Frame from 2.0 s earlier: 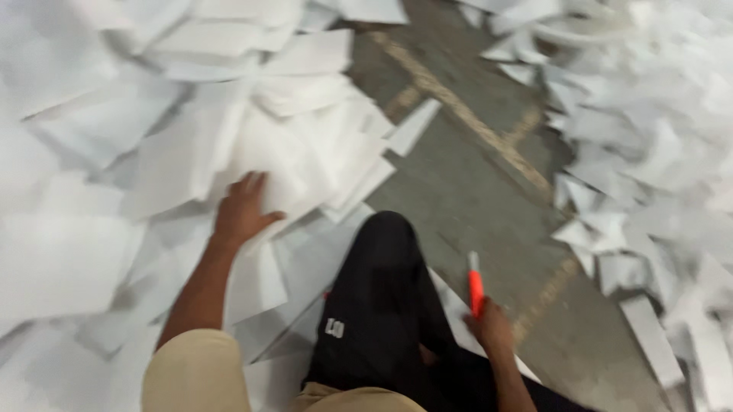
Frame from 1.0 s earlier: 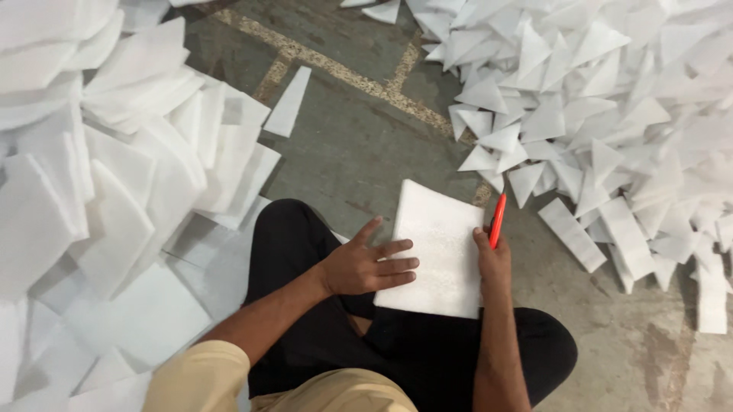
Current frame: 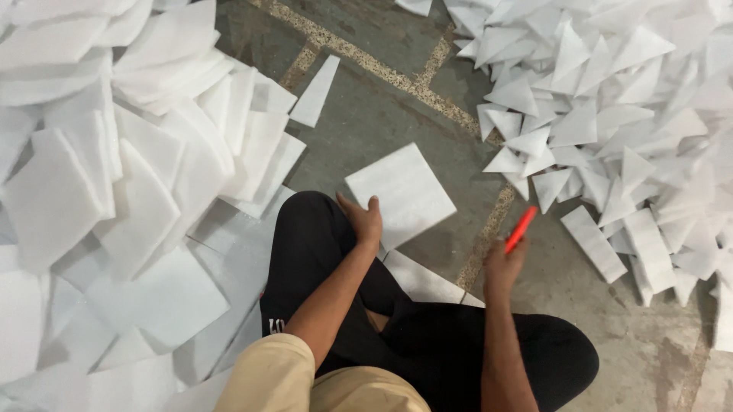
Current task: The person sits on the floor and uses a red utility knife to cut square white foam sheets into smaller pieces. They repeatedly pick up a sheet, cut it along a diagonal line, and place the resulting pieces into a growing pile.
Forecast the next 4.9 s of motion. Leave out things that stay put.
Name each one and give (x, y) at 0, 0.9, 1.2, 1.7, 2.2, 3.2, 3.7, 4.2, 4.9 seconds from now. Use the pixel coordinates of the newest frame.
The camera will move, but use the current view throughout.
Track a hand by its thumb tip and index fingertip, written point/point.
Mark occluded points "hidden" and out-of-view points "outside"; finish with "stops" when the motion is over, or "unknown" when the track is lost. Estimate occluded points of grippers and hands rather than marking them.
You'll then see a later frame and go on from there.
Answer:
red utility knife: (520, 230) (394, 150) (391, 147) (401, 268) (399, 185) (404, 261) (394, 169) (398, 239) (399, 187)
square white foam sheet: (401, 195) (393, 185) (393, 186) (394, 185) (394, 182) (393, 178) (392, 189) (394, 191) (393, 184)
left hand: (377, 199)/(346, 193) (376, 216)/(379, 166) (377, 216)/(378, 166) (378, 217)/(379, 171) (381, 209)/(378, 164) (382, 209)/(375, 169) (384, 215)/(376, 173) (384, 213)/(378, 173) (386, 209)/(382, 169)
right hand: (499, 239)/(511, 230) (393, 170)/(396, 145) (392, 165)/(394, 144) (406, 294)/(405, 266) (400, 208)/(405, 183) (408, 287)/(410, 260) (395, 191)/(399, 169) (400, 261)/(403, 235) (398, 209)/(405, 185)

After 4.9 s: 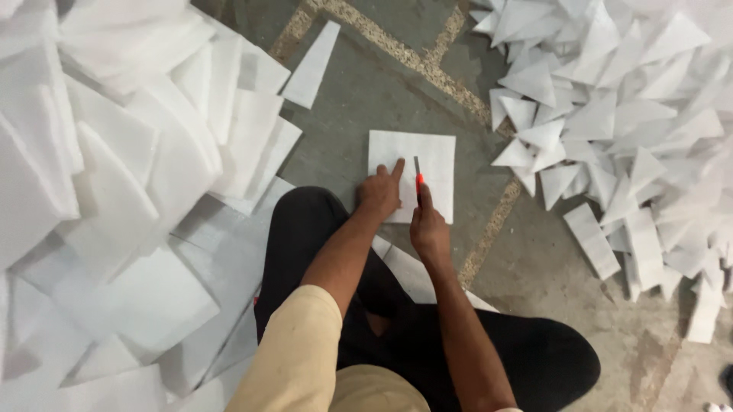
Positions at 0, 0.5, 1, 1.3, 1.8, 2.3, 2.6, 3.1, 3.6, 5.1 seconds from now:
red utility knife: (419, 183) (418, 161) (457, 234) (482, 215) (471, 219) (448, 251) (447, 266) (527, 258) (534, 271) (429, 214)
square white foam sheet: (411, 176) (413, 176) (427, 188) (433, 205) (444, 208) (418, 195) (422, 281) (421, 228) (583, 230) hidden
square white foam sheet: (250, 143) (250, 143) (250, 143) (250, 143) (250, 143) (250, 143) (250, 143) (250, 143) (250, 143) (407, 180)
left hand: (401, 204)/(400, 158) (401, 201)/(401, 159) (402, 207)/(411, 173) (409, 197)/(392, 168) (454, 213)/(442, 194) (414, 205)/(408, 189) (423, 283)/(425, 250) (434, 246)/(424, 212) (562, 242)/(603, 209) (382, 206)/(388, 158)
right hand: (417, 208)/(426, 181) (417, 185)/(422, 159) (454, 250)/(460, 243) (468, 227)/(469, 225) (459, 220)/(452, 212) (431, 261)/(442, 252) (430, 284)/(450, 257) (494, 269)/(510, 257) (535, 267)/(518, 264) (424, 241)/(436, 211)

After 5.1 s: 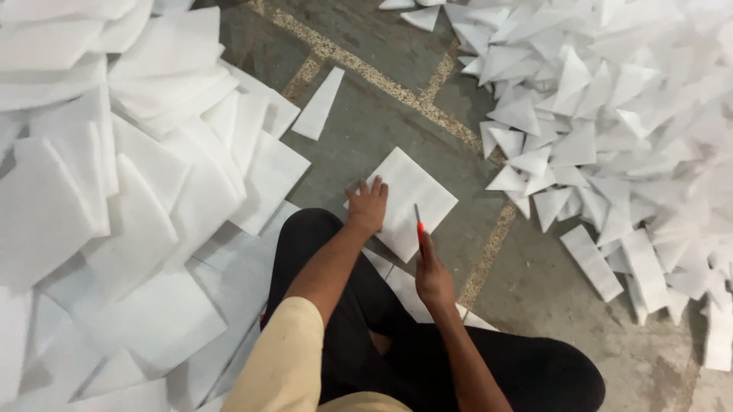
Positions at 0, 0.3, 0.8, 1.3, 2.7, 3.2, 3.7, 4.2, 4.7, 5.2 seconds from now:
red utility knife: (421, 232) (402, 177) (402, 182) (419, 269) (414, 283) (408, 187) (409, 250) (412, 254) (408, 183) (411, 278)
square white foam sheet: (401, 204) (400, 204) (399, 198) (404, 189) (407, 196) stops
left hand: (379, 228)/(383, 184) (381, 205)/(382, 183) (380, 204)/(383, 181) (384, 232)/(387, 192) (387, 231)/(387, 192) (393, 233)/(389, 189) (395, 232)/(389, 187) (392, 221)/(390, 195) stops
right hand: (419, 259)/(428, 230) (402, 203)/(405, 173) (403, 202)/(404, 177) (421, 298)/(427, 267) (417, 309)/(420, 280) (408, 211)/(412, 187) (411, 269)/(415, 246) (413, 282)/(420, 254) (406, 203)/(412, 179) (413, 303)/(422, 277)

